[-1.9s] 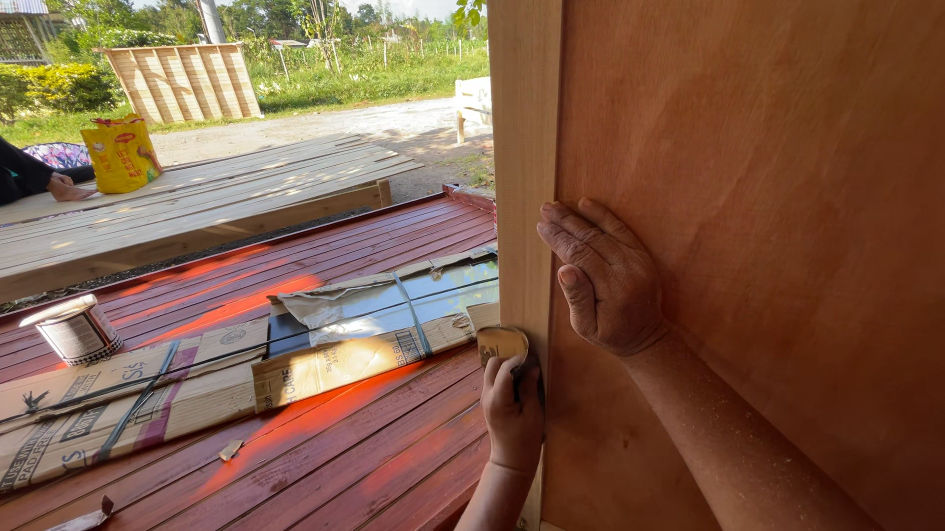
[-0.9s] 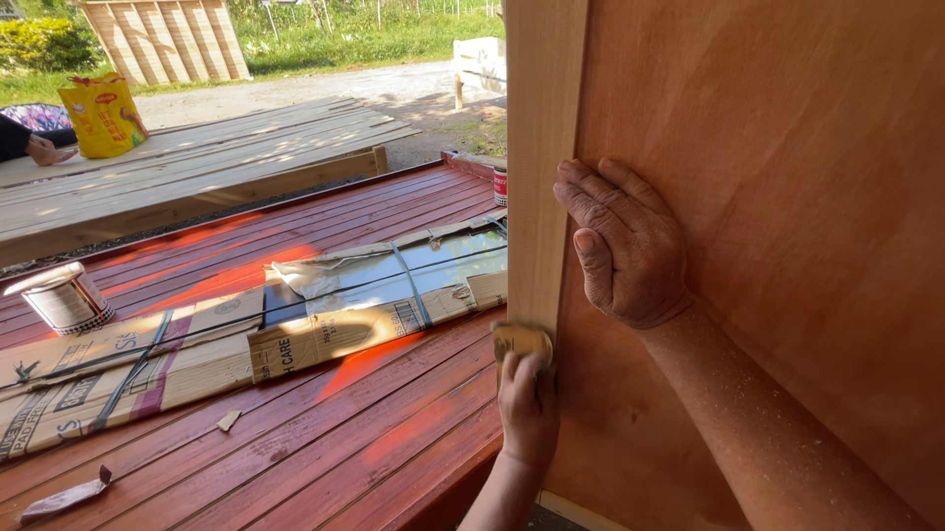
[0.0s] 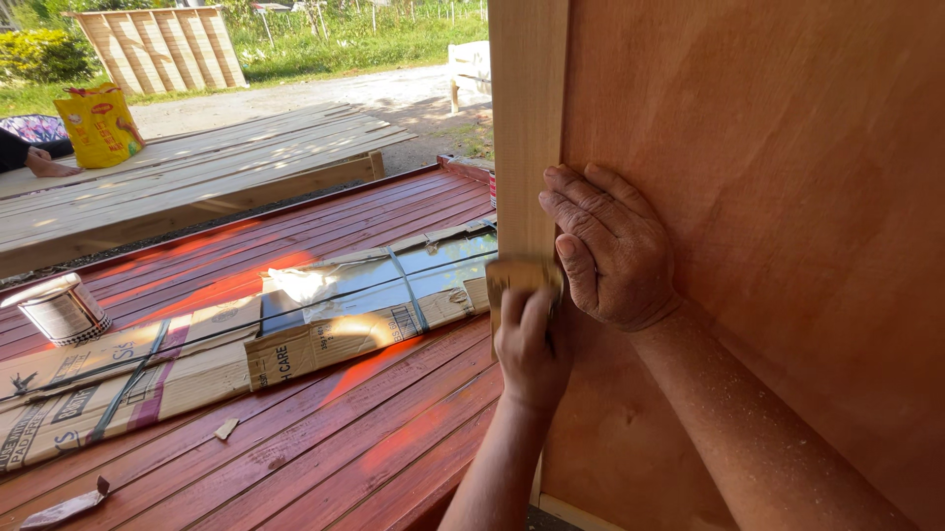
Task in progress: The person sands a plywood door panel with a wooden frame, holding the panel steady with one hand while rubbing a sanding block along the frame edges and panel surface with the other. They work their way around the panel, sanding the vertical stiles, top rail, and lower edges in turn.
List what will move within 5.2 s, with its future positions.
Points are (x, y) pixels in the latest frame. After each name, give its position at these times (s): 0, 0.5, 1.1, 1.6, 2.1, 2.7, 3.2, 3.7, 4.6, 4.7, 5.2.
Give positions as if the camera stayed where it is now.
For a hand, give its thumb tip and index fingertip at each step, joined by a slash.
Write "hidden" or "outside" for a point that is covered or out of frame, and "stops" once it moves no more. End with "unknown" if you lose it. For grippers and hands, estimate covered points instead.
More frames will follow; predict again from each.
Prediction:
folded sandpaper sheet: (523, 280) (514, 249) (514, 270) (492, 262) (489, 233) (486, 258) (503, 295) (496, 339) (495, 365) (497, 385) (502, 366)
left hand: (551, 316)/(553, 296) (549, 288)/(547, 273) (543, 299)/(538, 287) (510, 277)/(504, 269) (508, 250)/(501, 243) (504, 262)/(493, 252) (518, 280)/(504, 261) (508, 332)/(507, 316) (505, 352)/(502, 330) (508, 370)/(494, 340) (526, 369)/(503, 331)

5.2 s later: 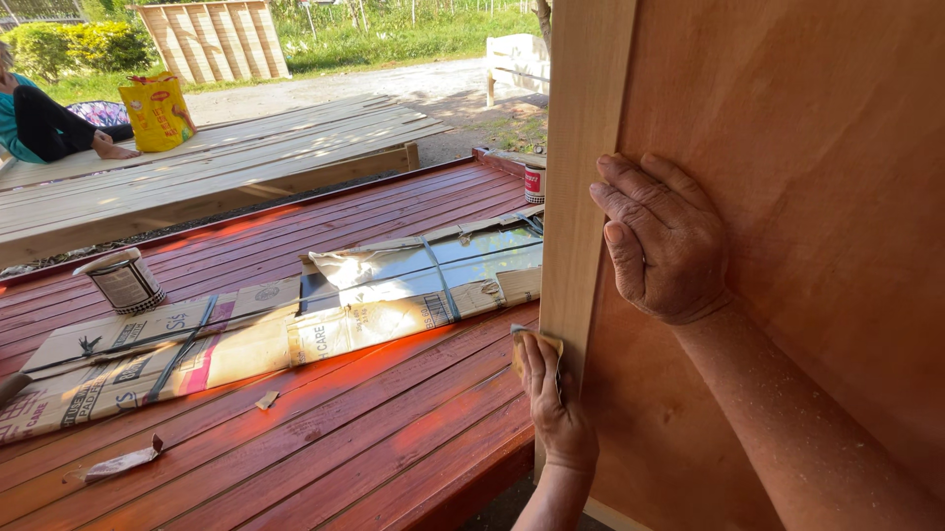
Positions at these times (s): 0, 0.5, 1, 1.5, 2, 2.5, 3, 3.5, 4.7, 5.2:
folded sandpaper sheet: (537, 354) (546, 348) (523, 332) (514, 196) (511, 218) (511, 285) (512, 308) (502, 366) (495, 429) (502, 437)
left hand: (561, 358)/(540, 320) (562, 350)/(547, 313) (534, 318)/(543, 306) (535, 202)/(537, 193) (532, 232)/(546, 238) (528, 295)/(543, 291) (531, 300)/(544, 302) (518, 353)/(532, 351) (509, 417)/(523, 417) (513, 426)/(532, 432)
right hand: (610, 215)/(600, 187) (608, 216)/(598, 188) (605, 218)/(594, 190) (602, 218)/(591, 191) (604, 217)/(593, 189) (605, 217)/(594, 189) (606, 214)/(594, 187) (537, 269)/(537, 240) (496, 364)/(509, 366) (503, 379)/(517, 382)

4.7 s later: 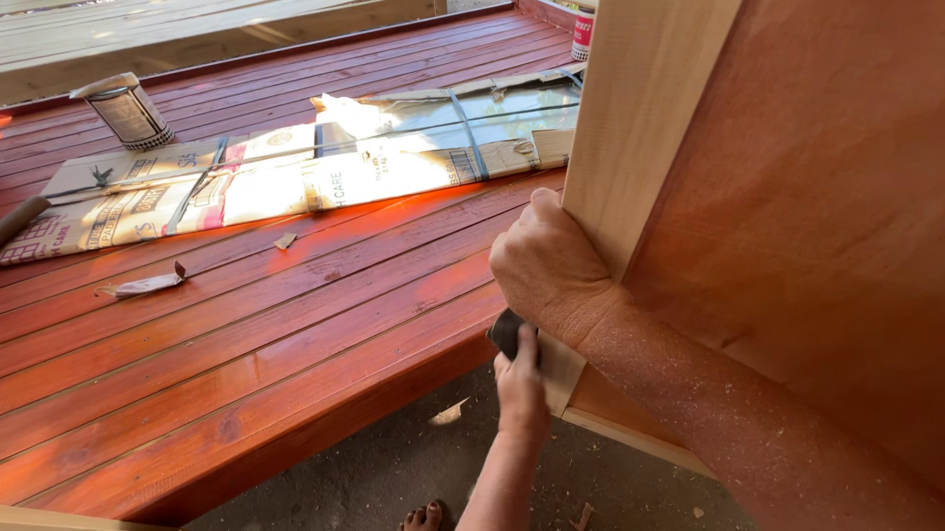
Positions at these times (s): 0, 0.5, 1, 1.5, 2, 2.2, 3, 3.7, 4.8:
folded sandpaper sheet: (508, 333) (515, 343) (517, 352) (519, 358) (518, 361) (518, 371) (519, 371) (523, 366) (535, 238)
left hand: (525, 324)/(541, 323) (529, 333)/(549, 340) (528, 339)/(551, 352) (527, 346)/(549, 364) (523, 349)/(543, 367) (522, 351)/(532, 372) (522, 357)/(538, 376) (523, 349)/(547, 363) (544, 247)/(547, 235)
right hand: (516, 264)/(532, 267) (523, 281)/(539, 286) (532, 302)/(548, 303) (532, 301)/(551, 306) (530, 300)/(548, 304) (529, 301)/(547, 307) (535, 291)/(550, 299) (529, 296)/(545, 300) (561, 182)/(557, 169)

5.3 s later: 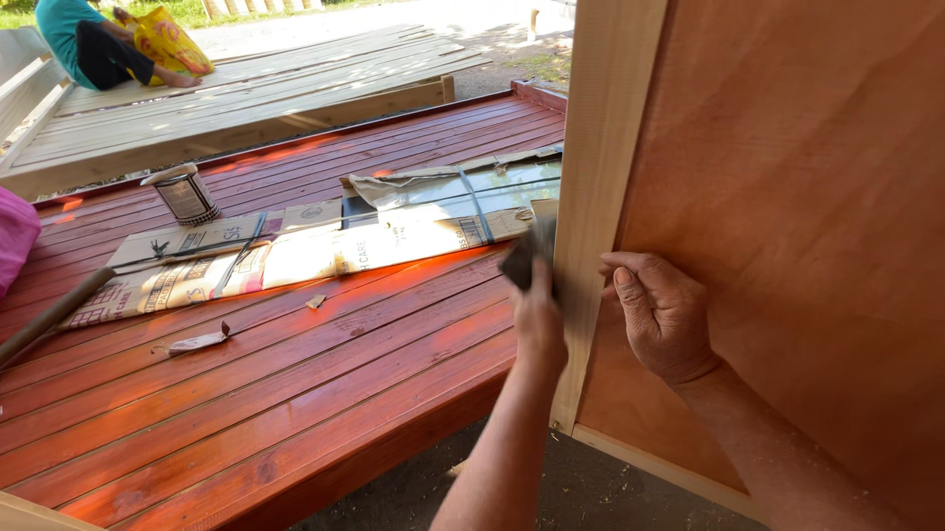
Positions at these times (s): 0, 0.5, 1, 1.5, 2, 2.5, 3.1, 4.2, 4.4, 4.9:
folded sandpaper sheet: (526, 260) (568, 272) (704, 254) (758, 187) (748, 203) (747, 211) (684, 255) (653, 329) (633, 377) (625, 385)
left hand: (536, 260)/(543, 251) (546, 284)/(552, 263) (563, 251)/(592, 250) (593, 205)/(576, 181) (622, 248)/(582, 199) (622, 253)/(591, 203) (579, 244)/(592, 233) (584, 257)/(591, 260) (583, 268)/(588, 272) (583, 282)/(588, 286)
right hand: (617, 269)/(604, 260) (639, 278)/(609, 271) (755, 262)/(728, 245) (690, 237)/(697, 199) (690, 259)/(672, 217) (686, 231)/(689, 221) (638, 252)/(643, 250) (613, 339)/(611, 327) (596, 373)/(596, 363) (596, 376)/(596, 373)

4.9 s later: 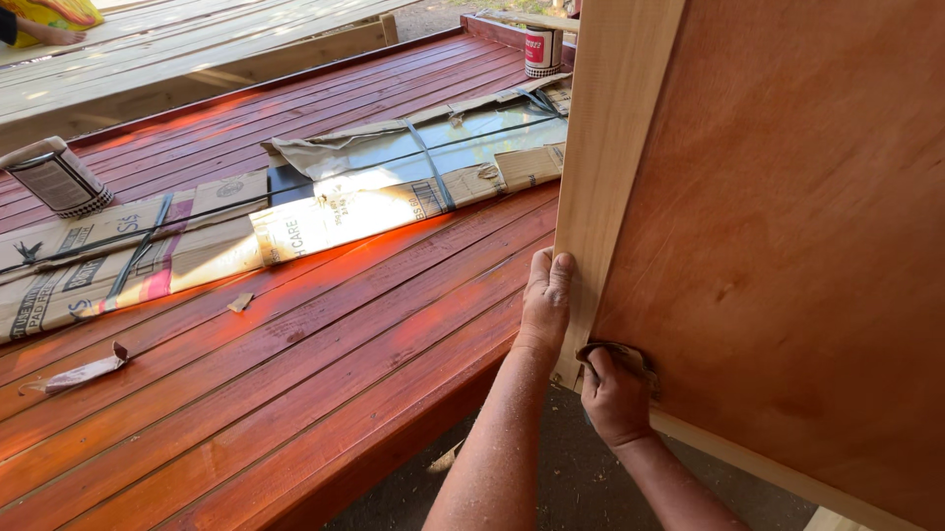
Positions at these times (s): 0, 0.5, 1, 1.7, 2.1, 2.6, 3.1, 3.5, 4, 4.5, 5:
folded sandpaper sheet: (620, 360) (632, 372) (692, 419) (641, 397) (689, 414) (705, 419) (678, 401) (631, 382) (670, 402) (830, 474) (624, 384)
left hand: (567, 246)/(571, 249) (569, 245)/(569, 247) (563, 245)/(569, 247) (556, 244)/(561, 242) (559, 237)/(565, 241) (583, 276)/(548, 253) (615, 357)/(547, 330) (597, 404)/(569, 362) (579, 420)/(560, 392) (602, 417)/(590, 388) (581, 410)/(571, 385)
right hand: (586, 353)/(587, 349) (590, 373)/(582, 364) (665, 430)/(638, 418) (612, 394)/(592, 387) (658, 418)/(634, 396) (664, 426)/(641, 399) (633, 412)/(617, 388) (586, 396)/(583, 384) (626, 414)/(607, 386) (774, 475)/(734, 435) (581, 398)/(574, 383)

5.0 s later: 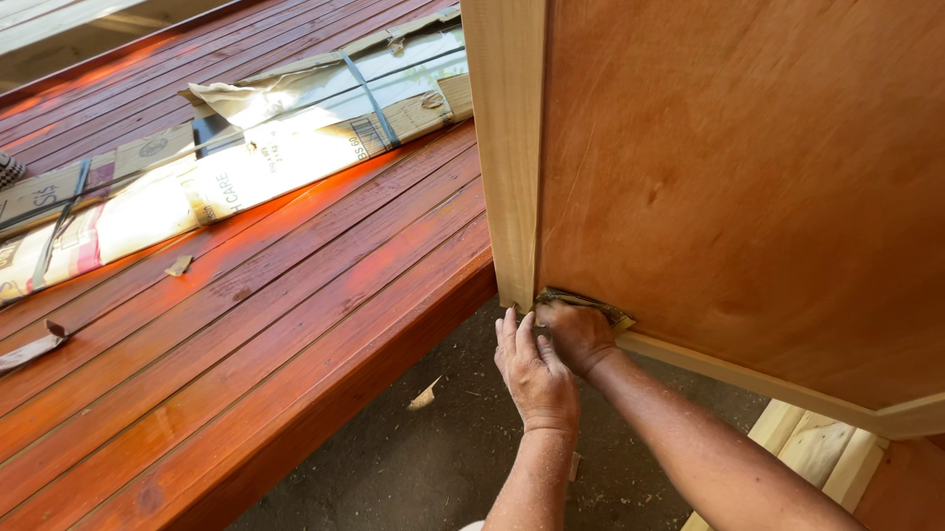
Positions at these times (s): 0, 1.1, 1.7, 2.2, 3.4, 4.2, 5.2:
folded sandpaper sheet: (585, 307) (827, 393) (648, 328) (695, 345) (600, 309) (872, 396) (577, 356)
left hand: (542, 335)/(532, 312) (616, 306)/(614, 283) (576, 298)/(576, 277) (584, 295)/(583, 277) (562, 292)/(557, 274) (571, 295)/(570, 283) (511, 292)/(508, 276)
right hand: (544, 325)/(537, 311) (786, 398)/(748, 380) (607, 343)/(591, 325) (672, 361)/(643, 343) (520, 300)/(522, 282) (818, 404)/(791, 374) (565, 329)/(568, 328)

